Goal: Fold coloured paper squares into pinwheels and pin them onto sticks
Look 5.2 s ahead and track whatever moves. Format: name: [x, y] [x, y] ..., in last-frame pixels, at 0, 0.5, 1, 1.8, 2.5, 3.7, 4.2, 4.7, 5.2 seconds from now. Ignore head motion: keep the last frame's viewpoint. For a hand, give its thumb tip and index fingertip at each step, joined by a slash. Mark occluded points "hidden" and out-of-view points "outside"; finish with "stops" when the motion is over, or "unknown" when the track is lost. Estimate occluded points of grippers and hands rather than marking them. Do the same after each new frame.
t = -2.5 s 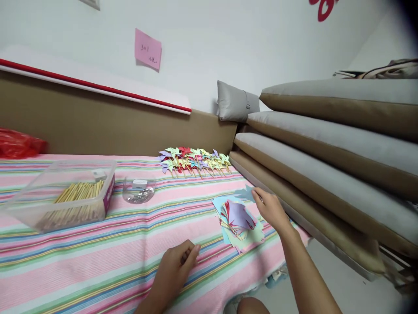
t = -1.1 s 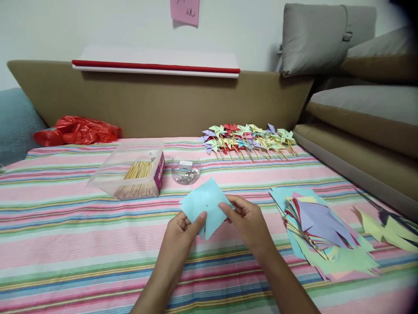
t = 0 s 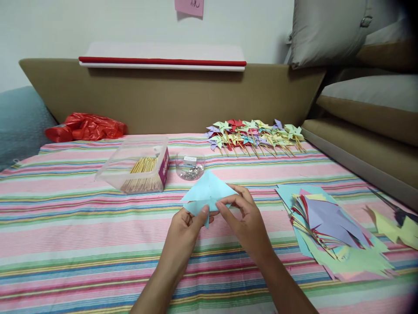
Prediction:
light blue pinwheel paper: [209, 196] [207, 198] [208, 198] [217, 212] [216, 201] [206, 198] [210, 201] stops
left hand: [210, 206]/[212, 212] [212, 206]/[211, 212] [212, 206]/[211, 210] [219, 215]/[214, 198] [215, 207]/[214, 213] [205, 201]/[203, 209] [212, 204]/[210, 212] [212, 207]/[210, 210] [213, 204]/[199, 223]
right hand: [220, 203]/[218, 207] [216, 206]/[217, 208] [216, 206]/[216, 208] [226, 208]/[225, 221] [217, 203]/[213, 206] [218, 210]/[214, 211] [217, 206]/[218, 210] [217, 206]/[219, 210] [218, 206]/[239, 183]

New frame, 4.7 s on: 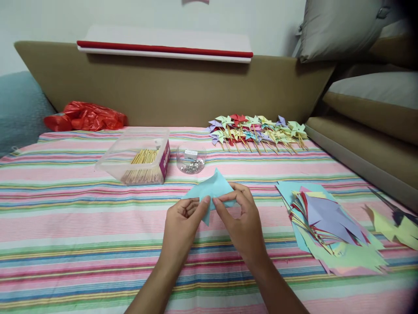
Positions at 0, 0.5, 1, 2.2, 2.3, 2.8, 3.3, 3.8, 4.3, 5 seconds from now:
light blue pinwheel paper: [211, 194] [212, 194] [214, 202] [216, 199] [217, 197] [216, 194] [201, 191] [202, 192] [210, 193] [213, 195]
left hand: [212, 199]/[210, 203] [213, 197]/[199, 215] [214, 205]/[193, 218] [205, 192]/[213, 199] [200, 190]/[210, 191] [215, 198]/[215, 199] [199, 190]/[200, 196] [199, 190]/[198, 199] [209, 196]/[205, 205] [213, 200]/[207, 206]
right hand: [218, 199]/[219, 203] [218, 199]/[240, 177] [214, 207]/[209, 202] [217, 201]/[213, 196] [217, 199]/[214, 194] [217, 196]/[213, 192] [230, 195]/[231, 189] [215, 207]/[209, 207] [217, 201]/[219, 204] [216, 201]/[221, 207]

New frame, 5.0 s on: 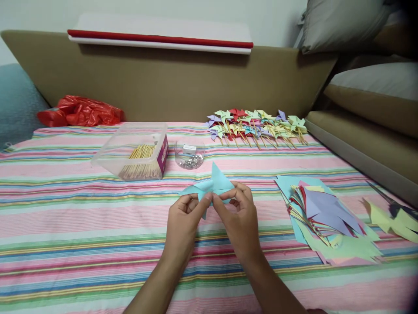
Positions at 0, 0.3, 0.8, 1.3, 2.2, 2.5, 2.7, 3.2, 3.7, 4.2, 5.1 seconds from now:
light blue pinwheel paper: [211, 189] [204, 186] [202, 187] [216, 202] [214, 189] [205, 186] [200, 186] [205, 187] [210, 188] [211, 191] [212, 192]
left hand: [211, 195]/[205, 201] [204, 190]/[199, 199] [202, 188]/[199, 199] [219, 206]/[208, 215] [212, 192]/[214, 193] [203, 185]/[204, 190] [199, 184]/[199, 188] [208, 188]/[204, 199] [212, 192]/[209, 203] [213, 194]/[209, 205] [213, 195]/[207, 210]
right hand: [215, 195]/[219, 201] [207, 200]/[211, 198] [223, 194]/[238, 180] [218, 203]/[215, 207] [217, 191]/[213, 188] [233, 190]/[235, 178] [220, 202]/[210, 200] [218, 197]/[217, 199] [219, 196]/[219, 197] [218, 197]/[220, 199] [217, 196]/[230, 182]

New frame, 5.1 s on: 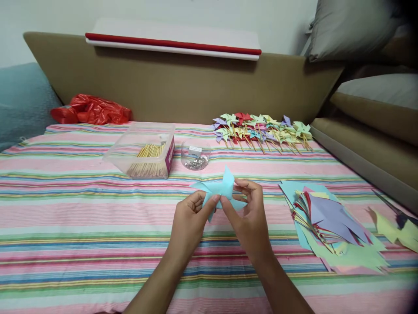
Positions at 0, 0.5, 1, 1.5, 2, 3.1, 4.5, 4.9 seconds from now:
light blue pinwheel paper: [219, 193] [221, 194] [234, 211] [218, 204] [224, 212] [207, 197] [213, 180] [226, 187]
left hand: [220, 195]/[213, 210] [220, 199]/[214, 210] [229, 213]/[221, 226] [210, 214]/[214, 218] [213, 228]/[222, 221] [200, 202]/[201, 211] [214, 184]/[197, 203] [227, 187]/[218, 204]
right hand: [224, 197]/[237, 184] [225, 195]/[221, 197] [262, 179]/[248, 182] [195, 148]/[197, 151] [189, 165]/[192, 162] [261, 196]/[263, 203] [257, 184]/[252, 184] [241, 192]/[239, 192]

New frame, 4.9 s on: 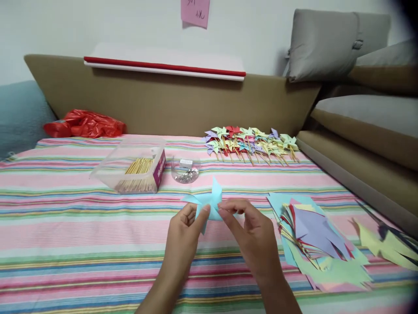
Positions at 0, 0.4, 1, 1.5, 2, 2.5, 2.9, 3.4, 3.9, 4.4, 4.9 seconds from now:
light blue pinwheel paper: [210, 204] [205, 207] [202, 211] [203, 213] [203, 213] [204, 214] [207, 212] [210, 214] [209, 215] [209, 216] [212, 236]
small metal pin: [217, 207] [207, 216] [204, 219] [207, 221] [205, 221] [206, 220] hidden hidden hidden hidden hidden
left hand: [211, 204]/[202, 221] [205, 208]/[202, 217] [203, 214]/[194, 230] [205, 216]/[190, 238] [202, 216]/[182, 240] [203, 216]/[185, 240] [208, 220]/[197, 240] [205, 223]/[208, 219] [204, 222]/[208, 221] [200, 225]/[207, 220] [193, 237]/[212, 229]
right hand: [223, 210]/[222, 210] [212, 217]/[209, 218] [210, 219]/[207, 223] [211, 218]/[210, 224] [210, 220]/[209, 227] [211, 220]/[210, 222] [214, 216]/[218, 208] [212, 218]/[209, 216] [211, 218]/[209, 216] [212, 217]/[211, 218] [215, 227]/[212, 227]

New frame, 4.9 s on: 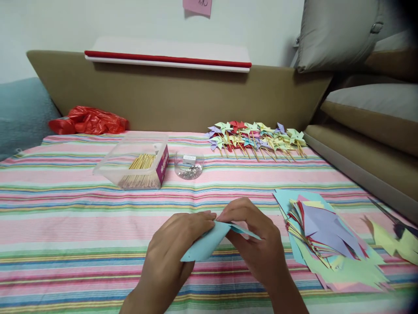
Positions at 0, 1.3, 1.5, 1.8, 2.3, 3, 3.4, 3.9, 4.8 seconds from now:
light blue pinwheel paper: [218, 233] [219, 204] [221, 204] [226, 201] [224, 201] [237, 195] [235, 193] [225, 239] [211, 265]
wooden stick: hidden hidden hidden hidden hidden [168, 193] [182, 195] [202, 210] [204, 231]
left hand: [198, 234]/[218, 226] [134, 147]/[132, 153] [138, 150]/[133, 150] [141, 165]/[137, 161] [140, 160]/[136, 156] [171, 196]/[176, 199] [184, 196]/[187, 203] [201, 209]/[205, 221] [192, 234]/[200, 236]
right hand: [221, 224]/[218, 224] [221, 208]/[213, 203] [224, 206]/[216, 202] [229, 203]/[221, 198] [226, 204]/[217, 200] [237, 195]/[232, 197] [235, 198]/[232, 203] [219, 234]/[217, 236] [225, 249]/[215, 246]

